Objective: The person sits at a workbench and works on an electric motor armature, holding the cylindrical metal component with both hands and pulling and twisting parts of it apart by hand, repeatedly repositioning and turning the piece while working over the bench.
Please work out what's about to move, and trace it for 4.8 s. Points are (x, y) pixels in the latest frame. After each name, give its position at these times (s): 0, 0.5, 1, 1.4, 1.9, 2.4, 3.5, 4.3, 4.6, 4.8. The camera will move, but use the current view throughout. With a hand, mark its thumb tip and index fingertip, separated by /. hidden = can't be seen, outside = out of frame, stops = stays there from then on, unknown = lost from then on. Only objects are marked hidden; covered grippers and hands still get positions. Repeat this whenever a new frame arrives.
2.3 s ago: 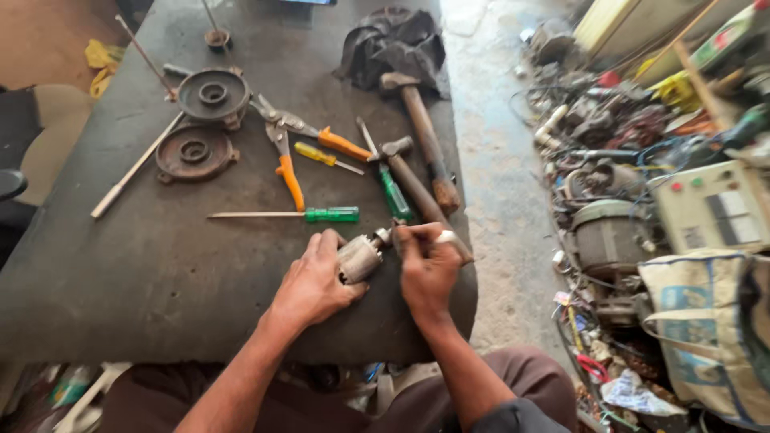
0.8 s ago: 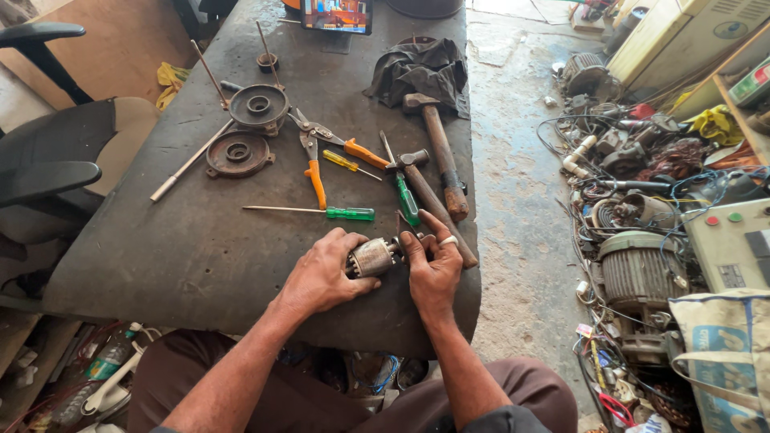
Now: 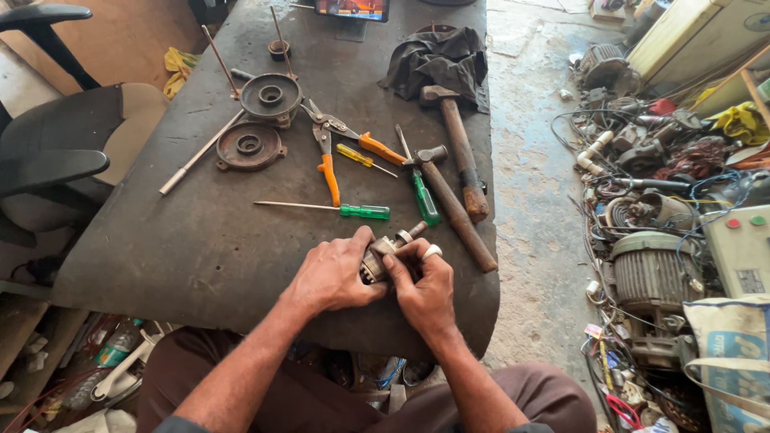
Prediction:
dark piece of sandpaper: (386, 248) (389, 250) (397, 237) (394, 252) (376, 270) (385, 245) (390, 266) (381, 279) stops
left hand: (389, 284)/(364, 246) (382, 276)/(371, 242) (382, 294)/(385, 224) (373, 291)/(383, 230) (360, 282)/(380, 226) (364, 281)/(380, 226) (371, 253)/(364, 232) (377, 262)/(379, 234) (379, 261)/(369, 235) (378, 251)/(370, 233)
right hand: (392, 257)/(396, 257) (385, 256)/(389, 256) (405, 241)/(406, 242) (399, 255)/(398, 251) (367, 267)/(372, 262) (382, 250)/(389, 253) (376, 275)/(394, 248) (356, 284)/(387, 247) stops

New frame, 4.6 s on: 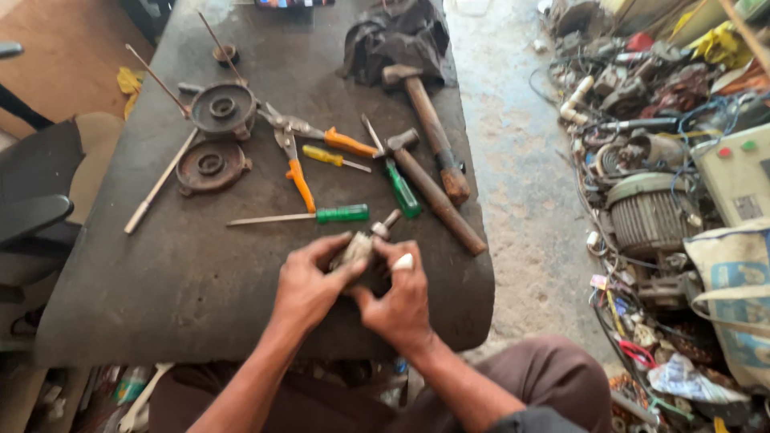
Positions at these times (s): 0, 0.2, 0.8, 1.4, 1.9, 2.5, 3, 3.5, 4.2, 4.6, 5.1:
left hand: (367, 260)/(353, 233) (363, 250)/(354, 231) (346, 251)/(337, 257) (358, 254)/(347, 232) (360, 248)/(347, 235) (374, 261)/(360, 236) (372, 260)/(359, 236) (371, 255)/(362, 233) (371, 260)/(357, 237) (362, 250)/(346, 235) (363, 254)/(345, 236)
right hand: (351, 286)/(373, 244) (353, 286)/(376, 247) (351, 283)/(368, 254) (347, 284)/(377, 228) (346, 282)/(377, 239) (342, 286)/(393, 224) (343, 287)/(397, 220) (343, 286)/(398, 219) stops

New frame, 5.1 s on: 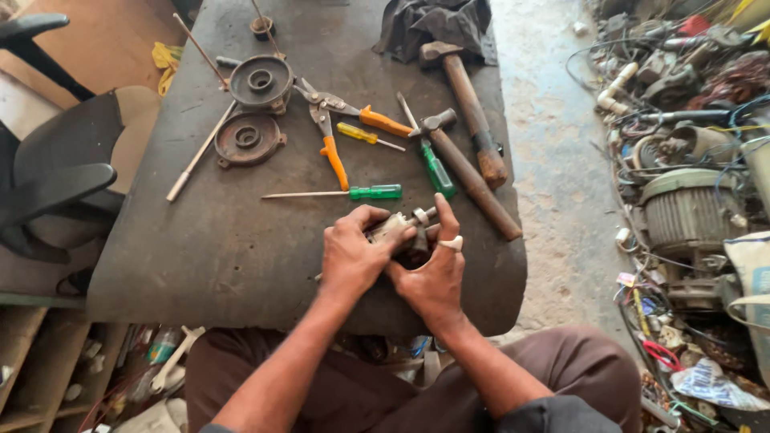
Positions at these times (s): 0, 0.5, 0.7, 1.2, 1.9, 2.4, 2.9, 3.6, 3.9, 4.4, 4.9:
left hand: (397, 233)/(378, 215) (393, 229)/(378, 215) (398, 235)/(388, 214) (403, 231)/(389, 214) (408, 227)/(398, 213) (411, 231)/(394, 211) (411, 231)/(397, 211) (405, 223)/(389, 209) stops

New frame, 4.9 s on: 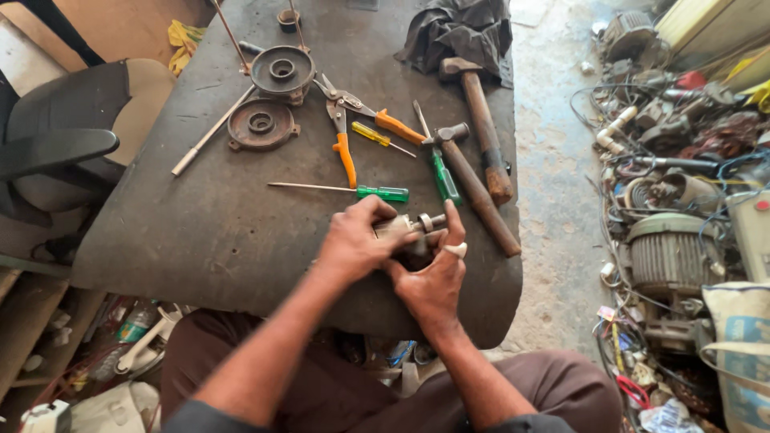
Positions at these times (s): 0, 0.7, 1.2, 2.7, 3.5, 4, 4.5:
left hand: (410, 232)/(391, 212) (402, 229)/(386, 213) (416, 236)/(402, 212) (392, 238)/(382, 204) (400, 241)/(382, 208) (398, 239)/(382, 208) (405, 239)/(390, 207)
right hand: (382, 255)/(450, 201) (388, 253)/(453, 201) (383, 254)/(451, 200) (396, 247)/(417, 212) (401, 257)/(408, 208) stops

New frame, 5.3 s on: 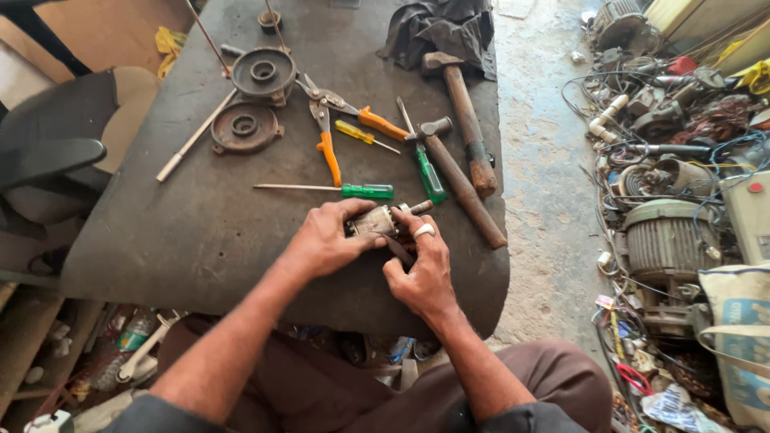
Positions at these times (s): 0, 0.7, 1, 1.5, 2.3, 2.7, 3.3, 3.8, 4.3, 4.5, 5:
left hand: (397, 234)/(381, 202) (394, 230)/(369, 208) (388, 228)/(366, 207) (385, 246)/(369, 203) (387, 241)/(364, 206) (387, 246)/(376, 206) (388, 247)/(384, 216) (382, 235)/(365, 201) (380, 242)/(368, 206) (384, 257)/(379, 219) (384, 245)/(373, 209)

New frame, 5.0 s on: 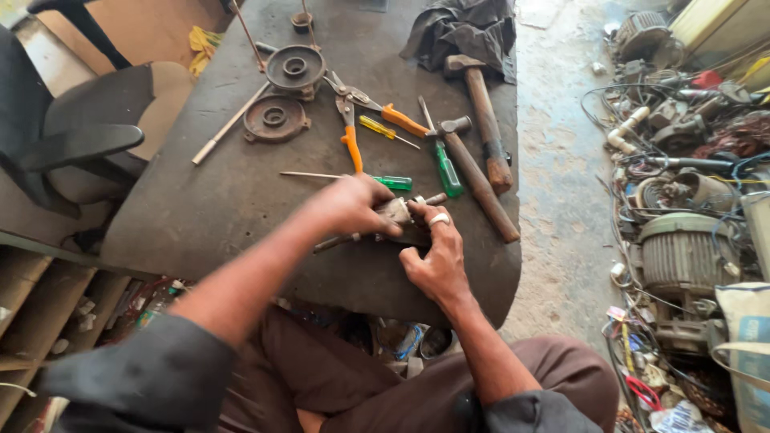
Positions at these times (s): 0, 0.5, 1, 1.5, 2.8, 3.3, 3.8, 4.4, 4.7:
dark piece of sandpaper: (410, 233) (417, 234) (416, 233) (407, 238) (397, 216) (393, 216) (397, 209) (388, 213) (400, 211)
left hand: (402, 237)/(392, 203) (396, 234)/(385, 200) (400, 231)/(384, 202) (385, 236)/(372, 193) (416, 188)/(404, 200) (405, 172)/(401, 199) (395, 176)/(388, 194) (394, 184)/(385, 196) (400, 187)/(392, 199)
right hand: (410, 244)/(413, 205) (412, 246)/(412, 205) (411, 241)/(413, 203) (392, 245)/(406, 195) (387, 224)/(397, 213) (373, 229)/(396, 191) (386, 214)/(407, 191) (374, 230)/(394, 198) (382, 229)/(398, 209)

